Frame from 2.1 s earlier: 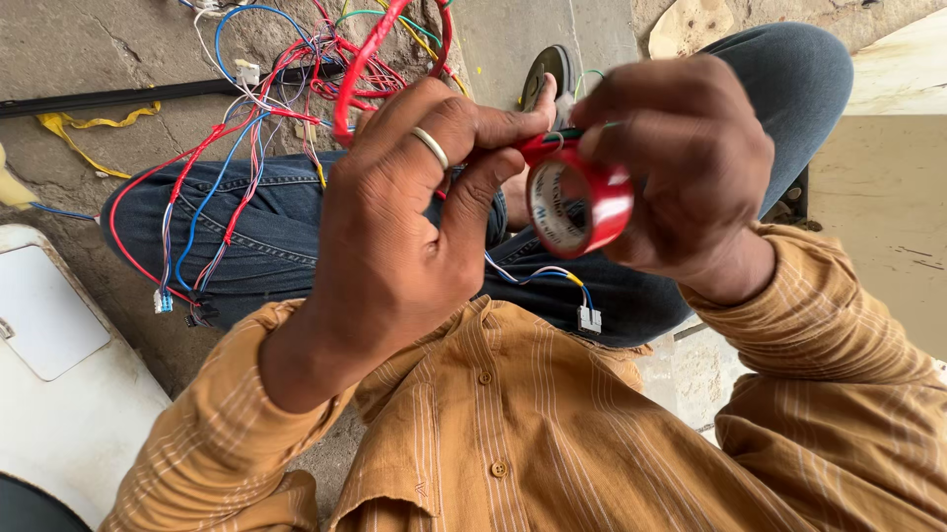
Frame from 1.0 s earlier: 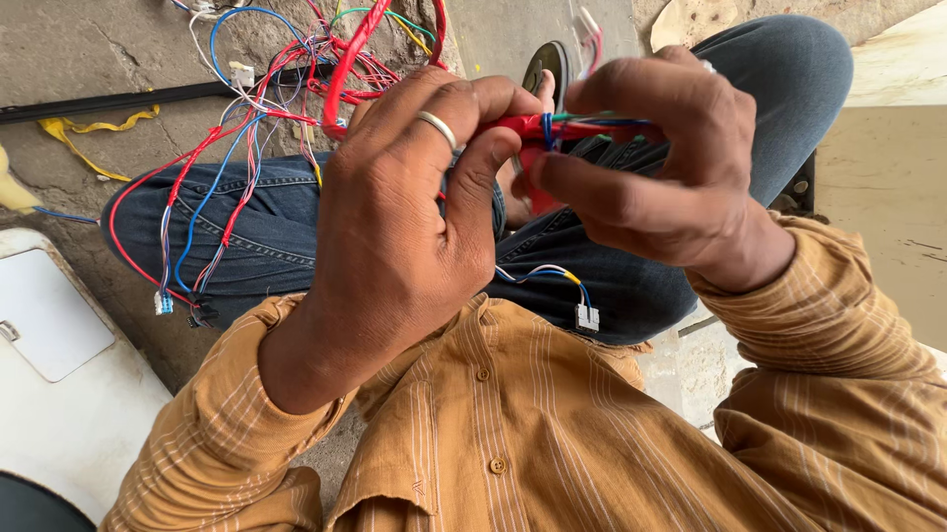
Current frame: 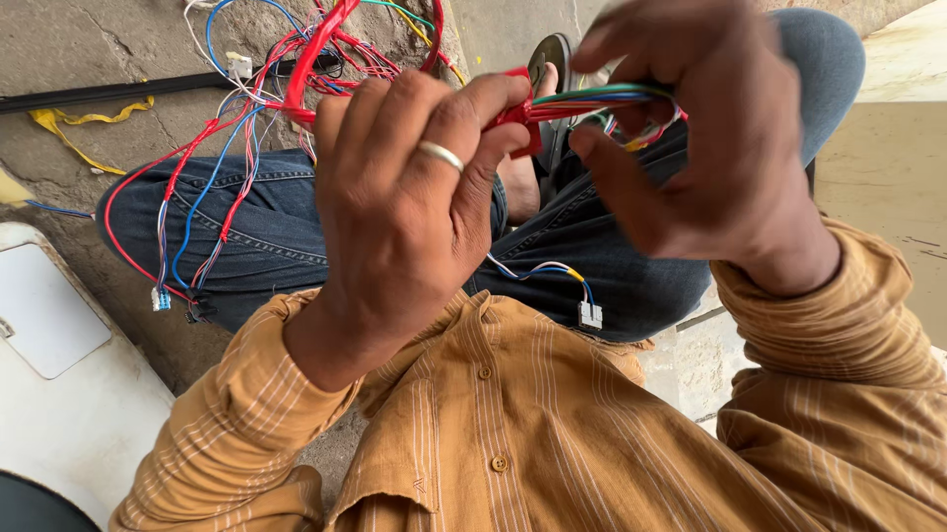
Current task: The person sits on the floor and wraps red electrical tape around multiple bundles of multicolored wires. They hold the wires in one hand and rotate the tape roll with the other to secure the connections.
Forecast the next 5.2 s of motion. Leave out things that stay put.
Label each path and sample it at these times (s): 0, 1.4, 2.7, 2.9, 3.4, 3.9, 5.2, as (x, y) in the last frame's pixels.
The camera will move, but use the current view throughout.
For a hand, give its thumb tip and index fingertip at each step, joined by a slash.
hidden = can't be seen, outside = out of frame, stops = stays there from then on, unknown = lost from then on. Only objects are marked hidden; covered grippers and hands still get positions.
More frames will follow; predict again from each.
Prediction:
red electrical tape roll: (518, 109) (565, 177) (597, 72) (572, 41) (485, 9) (509, 37) (581, 112)
multicolored wire harness: (299, 92) (342, 82) (343, 67) (338, 64) (393, 23) (309, 45) (346, 61)
left hand: (523, 131)/(516, 85) (532, 138)/(528, 116) (524, 111)/(523, 83) (514, 114)/(541, 67) outside (490, 26)/outside (505, 203)/(506, 163)
right hand: (600, 101)/(620, 25) (558, 146)/(543, 140) (580, 31)/(603, 8) (560, 52)/(550, 46) (521, 195)/(529, 86) (515, 75)/(486, 20) (514, 110)/(483, 105)

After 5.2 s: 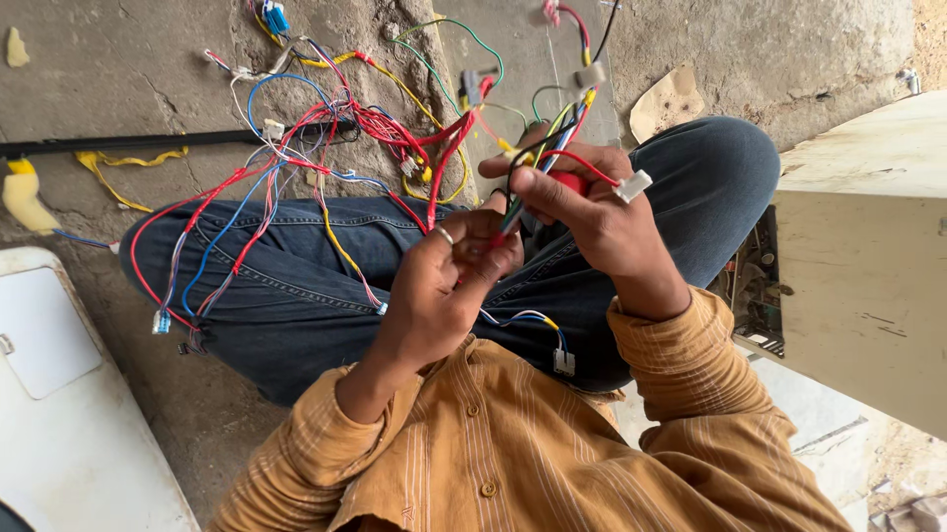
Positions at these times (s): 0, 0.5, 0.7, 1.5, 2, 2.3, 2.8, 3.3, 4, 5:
red electrical tape roll: (568, 183) (561, 196) (559, 204) (585, 202) (637, 191) (670, 183) (716, 199) (754, 213) (763, 238) (640, 244)
multicolored wire harness: (388, 133) (376, 133) (368, 134) (360, 134) (373, 135) (371, 137) (405, 131) (399, 127) (421, 118) (357, 156)
left hand: (505, 251)/(507, 220) (507, 252)/(506, 230) (478, 226)/(487, 216) (401, 219)/(414, 152) (413, 194)/(412, 191) (484, 195)/(436, 178) (507, 241)/(500, 200) (511, 278)/(508, 289) (509, 248)/(512, 243) (665, 26)/(696, 45)
right hand: (517, 179)/(492, 173) (510, 208)/(535, 174) (512, 220)/(536, 195) (543, 200)/(561, 160) (617, 175)/(583, 185) (717, 121)/(667, 171) (767, 154)/(724, 162) (699, 183)/(690, 185) (797, 205)/(771, 205) (590, 250)/(570, 189)

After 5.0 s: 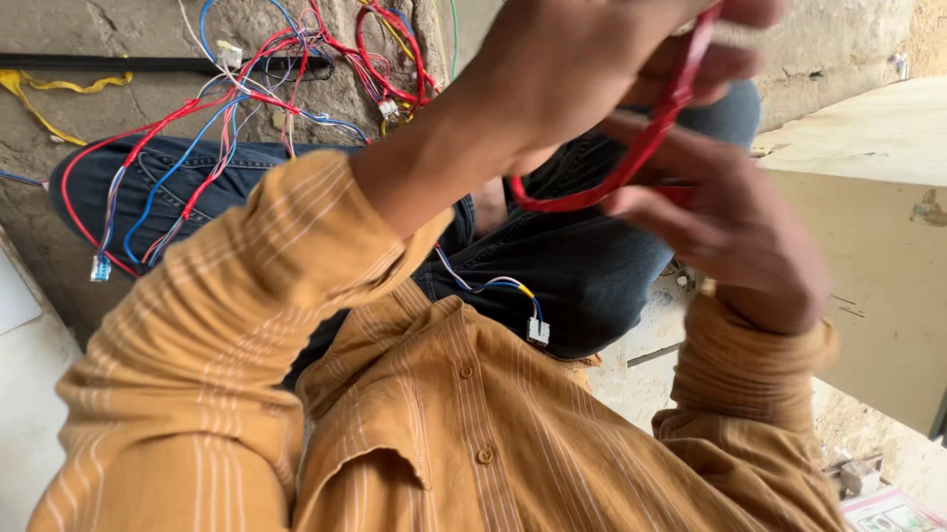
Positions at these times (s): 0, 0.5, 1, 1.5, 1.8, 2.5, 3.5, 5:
red electrical tape roll: (673, 195) hidden hidden hidden hidden (588, 383) (450, 274) (438, 280)
multicolored wire harness: (370, 74) (371, 73) (341, 27) (356, 10) (356, 38) (366, 113) (340, 142) (339, 182)
left hand: outside (493, 170)/(503, 102) (444, 111)/(437, 54) (465, 37)/(473, 35) (428, 110)/(440, 106) (412, 212)/(412, 138) (402, 235)/(389, 184) (405, 251)/(415, 241)

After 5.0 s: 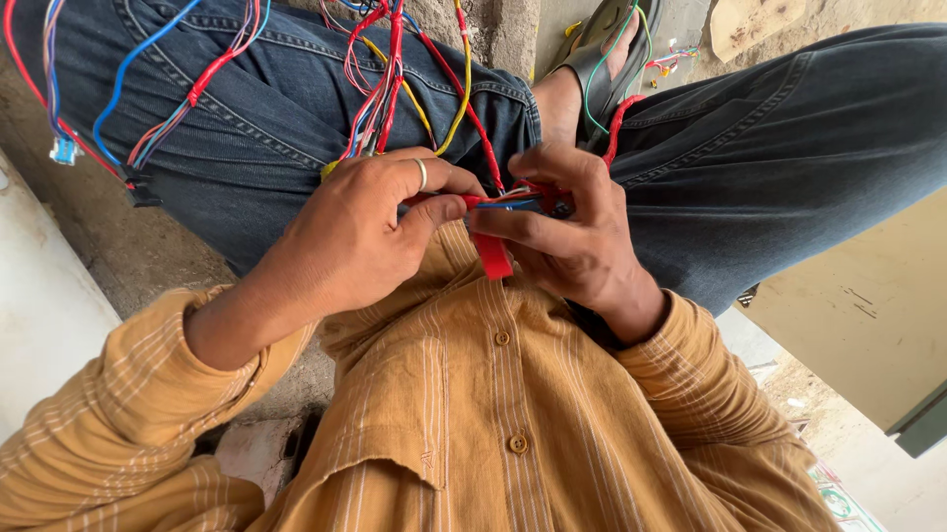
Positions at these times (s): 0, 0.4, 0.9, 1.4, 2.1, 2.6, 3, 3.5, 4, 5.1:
red electrical tape roll: (491, 251) (522, 166) (530, 164) (539, 161) (548, 228) (531, 144) (573, 223) (548, 144) (556, 220) (607, 176)
multicolored wire harness: (385, 96) (387, 80) (403, 95) (399, 78) (425, 91) (415, 92) (439, 93) (430, 88) (456, 88) (472, 73)
left hand: (454, 205)/(467, 193) (505, 238)/(512, 211) (479, 194)/(488, 188) (522, 238)/(535, 204) (509, 196)/(500, 187) (514, 190)/(523, 160) (531, 186)/(524, 180) (544, 196)/(555, 166) (536, 173)/(532, 160) (548, 169)/(539, 160)
right hand: (489, 218)/(481, 201) (529, 144)/(533, 132) (503, 219)/(484, 205) (540, 140)/(558, 126) (534, 200)/(560, 179) (552, 164)/(583, 105) (537, 196)/(575, 170) (579, 128)/(596, 89) (545, 197)/(569, 183) (608, 125)/(628, 116)

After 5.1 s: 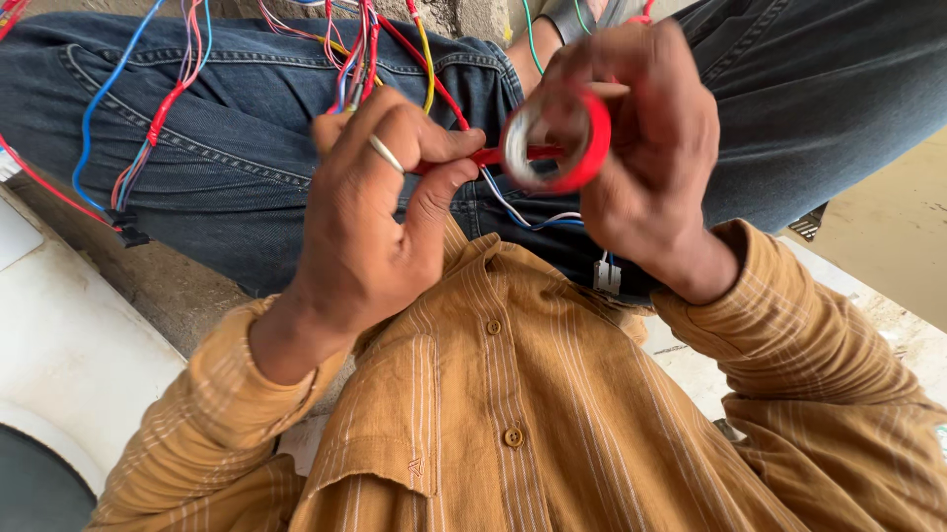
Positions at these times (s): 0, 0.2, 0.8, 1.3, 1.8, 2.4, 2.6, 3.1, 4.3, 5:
red electrical tape roll: (556, 142) (534, 85) (494, 195) (467, 202) (529, 80) (507, 157) hidden hidden hidden outside
multicolored wire harness: (360, 62) (346, 66) (355, 69) (355, 69) (332, 71) (325, 46) (328, 36) outside (319, 13) outside
left hand: (479, 150)/(466, 143) (499, 192)/(499, 152) (462, 156)/(464, 141) (466, 156)/(462, 153) (491, 170)/(485, 134) (473, 131)/(462, 126) (470, 136)/(448, 133) outside outside outside
right hand: (545, 82)/(567, 64) (538, 67)/(563, 49) (499, 201)/(482, 146) (499, 219)/(470, 182) (531, 68)/(542, 68) (505, 203)/(502, 98) (510, 129)/(480, 140) (556, 73)/(580, 89) unknown

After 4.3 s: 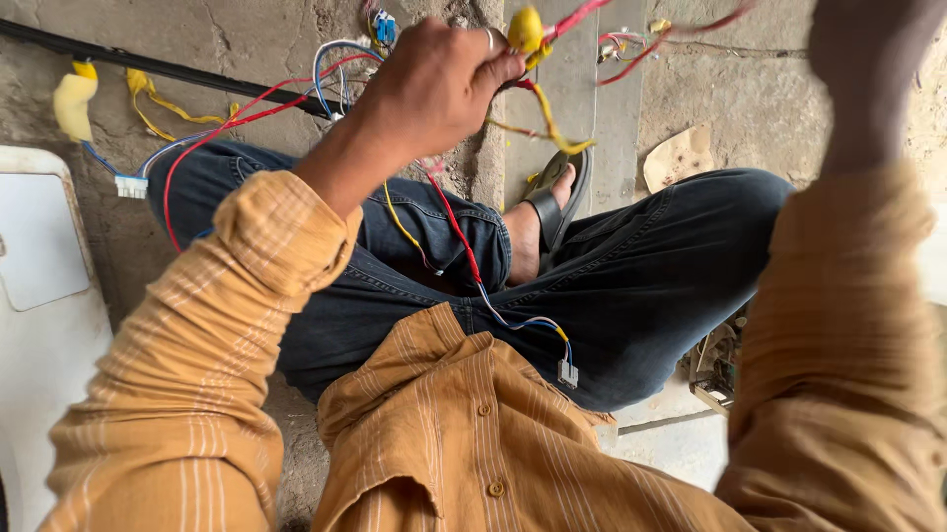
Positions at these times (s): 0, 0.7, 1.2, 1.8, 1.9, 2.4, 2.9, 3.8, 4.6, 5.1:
red electrical tape roll: hidden (670, 108) (581, 97) (652, 104) (617, 98) (669, 79) (617, 246) hidden (564, 84) (593, 47)
multicolored wire harness: (429, 163) (435, 140) (452, 141) (385, 131) (389, 127) (406, 136) (395, 164) (386, 155) (372, 134) (440, 178)
left hand: (522, 60)/(494, 75) (487, 32)/(486, 59) (523, 60)/(548, 59) (506, 93)/(523, 84) (520, 113)/(532, 100) (526, 136)/(534, 110) (510, 110)/(523, 103) (499, 134)/(514, 108) (488, 149)/(489, 133) (473, 142)/(485, 149)
right hand: (803, 11)/outside (600, 103)/(631, 97) (526, 91)/(550, 92) (554, 102)/(603, 69) (536, 117)/(591, 74) (611, 71)/(642, 75) (718, 209)/(611, 230) (679, 475)/(684, 460) (574, 119)/(561, 69) (577, 93)/(577, 51)

